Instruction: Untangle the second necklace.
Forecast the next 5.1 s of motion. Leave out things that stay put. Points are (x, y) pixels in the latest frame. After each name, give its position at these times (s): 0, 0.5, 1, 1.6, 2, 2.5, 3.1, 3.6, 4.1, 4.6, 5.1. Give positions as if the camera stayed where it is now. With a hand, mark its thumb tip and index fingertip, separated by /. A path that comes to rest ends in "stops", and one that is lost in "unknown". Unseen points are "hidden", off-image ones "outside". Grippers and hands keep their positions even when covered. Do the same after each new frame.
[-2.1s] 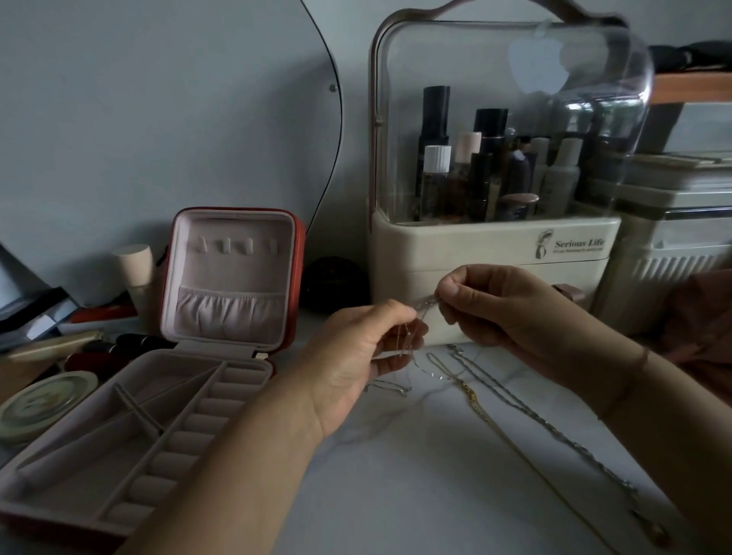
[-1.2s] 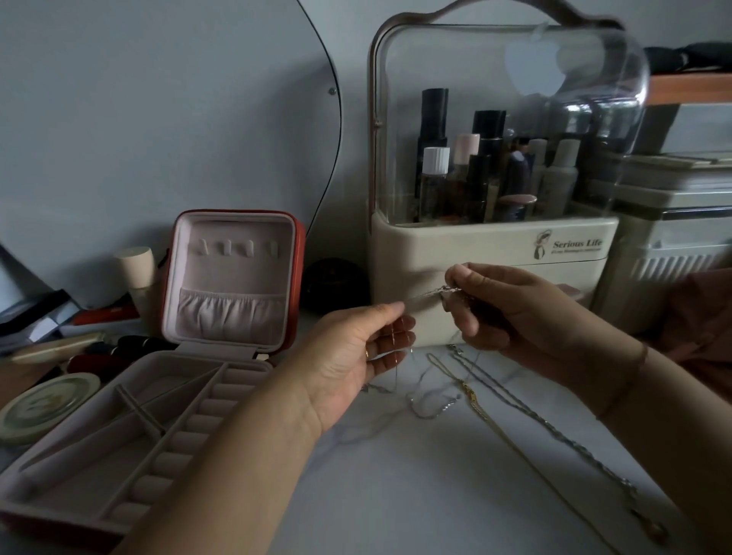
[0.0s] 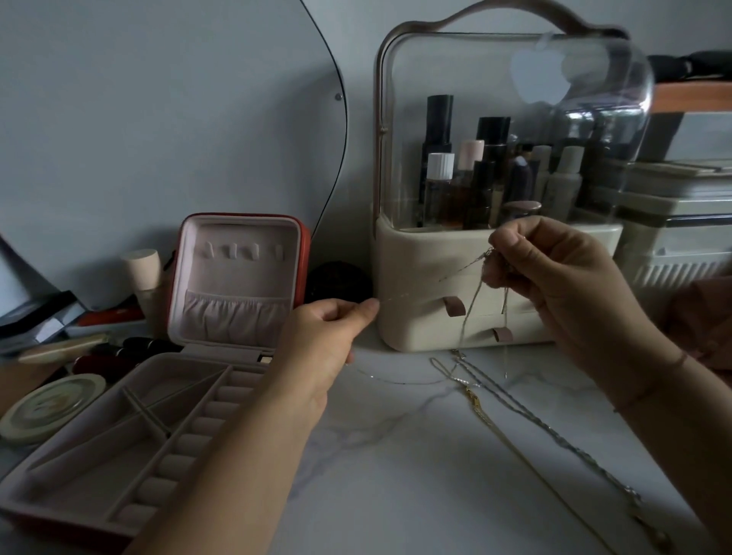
thin tangled silver necklace: (467, 318) (434, 340) (418, 362) (428, 346) (434, 359) (442, 368) (443, 368) (434, 372) (427, 372) (430, 369) (433, 366)
left hand: (374, 295)/(372, 316) (382, 302)/(382, 310) (432, 324)/(444, 326) (420, 320)/(434, 324) (426, 313)/(439, 332) (443, 334)/(454, 331) (447, 331)/(450, 328) (430, 331)/(438, 336) (431, 339)/(439, 336) (428, 327)/(441, 333) (421, 322)/(435, 321)
right hand: (505, 236)/(494, 245) (463, 273)/(458, 285) (447, 307)/(433, 302) (443, 296)/(439, 306) (442, 292)/(440, 306) (442, 307)/(430, 306) (440, 313)/(426, 310) (443, 331)/(430, 320) (445, 340)/(426, 325) (448, 335)/(431, 325) (445, 332)/(433, 323)

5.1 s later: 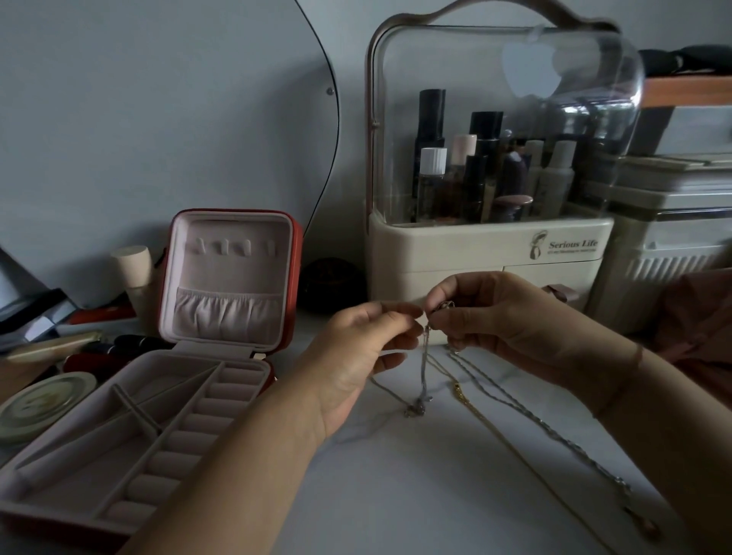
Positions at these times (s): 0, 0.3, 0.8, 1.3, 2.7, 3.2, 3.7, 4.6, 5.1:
thin tangled silver necklace: (426, 360) (431, 361) (435, 361) (425, 360) (414, 364) (418, 363) (419, 363) (431, 351) (424, 343)
left hand: (414, 317)/(427, 316) (428, 321)/(436, 318) (436, 318)/(441, 318) (421, 318)/(433, 320) (419, 319)/(425, 328) (420, 309)/(431, 313) (419, 312)/(431, 322) (415, 315)/(421, 318) (405, 308)/(410, 314)
right hand: (437, 327)/(425, 317) (437, 312)/(424, 311) (433, 316)/(425, 317) (440, 323)/(422, 313) (436, 327)/(419, 317) (432, 317)/(420, 315) (433, 320)/(419, 322) (442, 303)/(430, 295) (439, 295)/(432, 298)

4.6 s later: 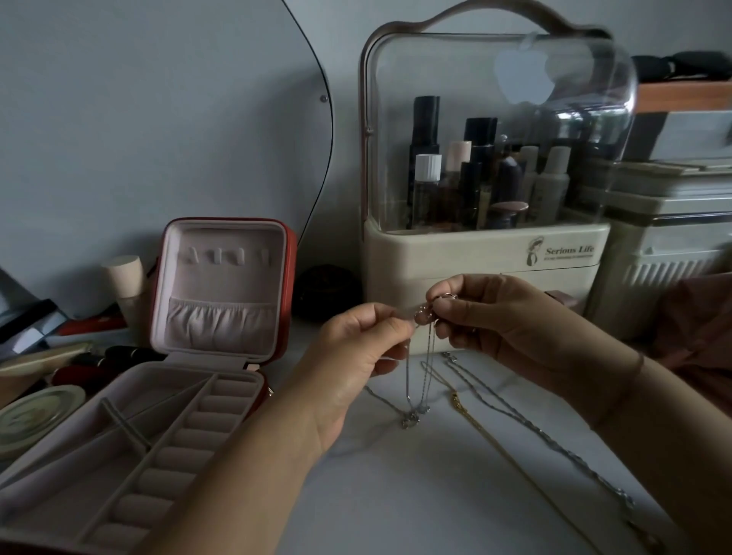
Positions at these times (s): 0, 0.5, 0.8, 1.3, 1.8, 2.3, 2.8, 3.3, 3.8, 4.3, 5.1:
thin tangled silver necklace: (428, 360) (421, 353) (429, 334) (461, 318) (469, 299) (425, 352) (408, 363) (393, 375) (369, 399) (413, 377) (411, 380)
left hand: (411, 324)/(417, 328) (401, 317)/(406, 323) (372, 291)/(369, 300) (309, 263)/(307, 296) (325, 276)/(339, 319) (392, 309)/(398, 354) (425, 331)/(435, 326) (402, 319)/(419, 317) (422, 317)/(430, 320) (423, 322)/(431, 326) (421, 327)/(428, 333)
right hand: (438, 312)/(425, 303) (435, 304)/(428, 307) (445, 288)/(438, 294) (472, 266)/(465, 280) (502, 240)/(492, 244) (433, 300)/(422, 307) (429, 298)/(411, 314) (431, 298)/(408, 306) (430, 305)/(404, 311) (428, 300)/(414, 325) (423, 305)/(416, 321)

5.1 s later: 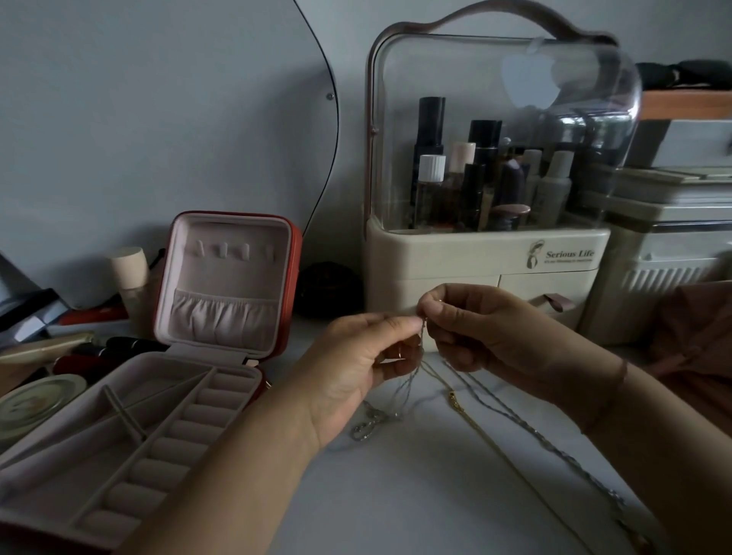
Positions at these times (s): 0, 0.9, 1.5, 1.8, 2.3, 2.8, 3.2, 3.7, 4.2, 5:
thin tangled silver necklace: (409, 378) (416, 304) (412, 286) (403, 283) (401, 326) (398, 326) (399, 332) (399, 323) (391, 347) (422, 325)
left hand: (421, 326)/(427, 332) (353, 292)/(347, 300) (350, 284)/(348, 289) (346, 281)/(345, 286) (360, 274)/(367, 290) (389, 280)/(409, 282) (382, 283)/(396, 277) (368, 279)/(382, 282) (360, 291)/(371, 295) (397, 323)/(400, 329)
right hand: (424, 304)/(416, 320) (481, 249)/(468, 270) (482, 249)/(475, 277) (478, 254)/(476, 276) (437, 301)/(432, 300) (410, 359)/(397, 351) (412, 351)/(409, 353) (413, 362)/(406, 355) (416, 367)/(413, 362) (436, 312)/(430, 315)

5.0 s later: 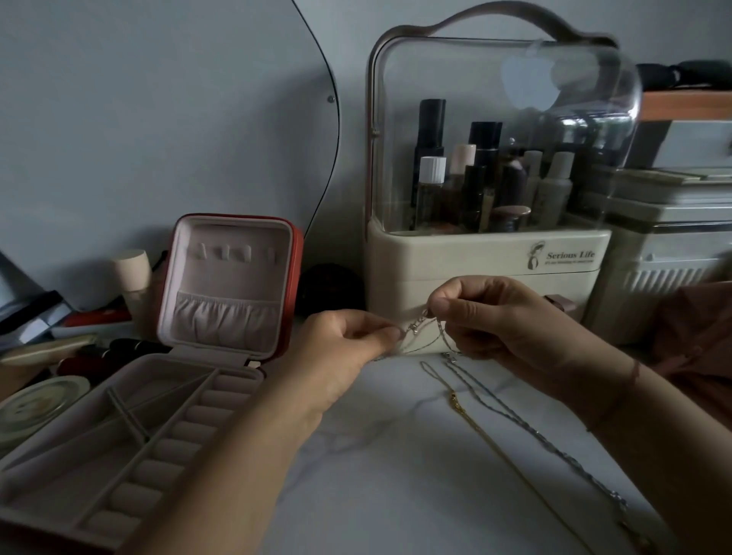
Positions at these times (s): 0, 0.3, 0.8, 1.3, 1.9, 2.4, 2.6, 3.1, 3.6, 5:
thin tangled silver necklace: (423, 326) (429, 343) (425, 368) (421, 360) (419, 355) (422, 333) (422, 331) (441, 340) (407, 362) (406, 345)
left hand: (398, 324)/(401, 330) (417, 317)/(421, 326) (421, 325)/(436, 323) (414, 313)/(424, 323) (405, 301)/(417, 312) (391, 296)/(388, 315) (409, 303)/(401, 321) (412, 309)/(423, 336) (395, 333)/(394, 366) (388, 286)/(388, 299)
right hand: (438, 313)/(431, 317) (433, 316)/(426, 321) (433, 313)/(424, 307) (423, 319)/(417, 317) (420, 323)/(413, 316) (439, 284)/(442, 307) (451, 271)/(469, 300) (479, 258)/(480, 280) (427, 327)/(405, 325) (411, 355)/(395, 355)

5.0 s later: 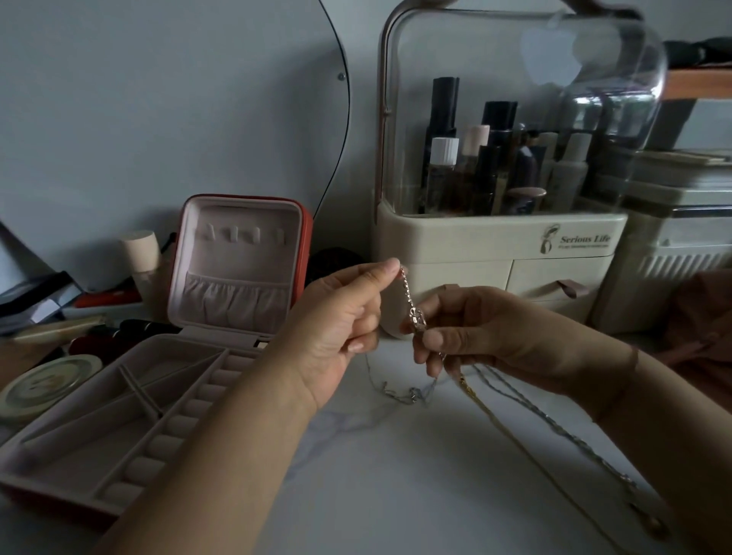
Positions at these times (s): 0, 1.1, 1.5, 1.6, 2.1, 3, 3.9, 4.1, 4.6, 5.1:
thin tangled silver necklace: (417, 326) (425, 339) (428, 341) (430, 340) (428, 344) (423, 347) (424, 349) (422, 349) (428, 337) (433, 345)
left hand: (399, 267)/(400, 280) (402, 289)/(406, 299) (433, 297)/(440, 298) (435, 294)/(440, 295) (422, 301)/(433, 305) (440, 303)/(439, 299) (434, 311)/(435, 316) (428, 315)/(440, 322) (414, 307)/(418, 302) (441, 314)/(450, 306)
right hand: (423, 336)/(405, 337) (443, 288)/(424, 290) (448, 272)/(428, 280) (447, 273)/(428, 284) (440, 286)/(421, 292) (441, 290)/(422, 291) (440, 290)/(421, 297) (438, 291)/(419, 298) (456, 269)/(436, 281) (453, 275)/(432, 284)

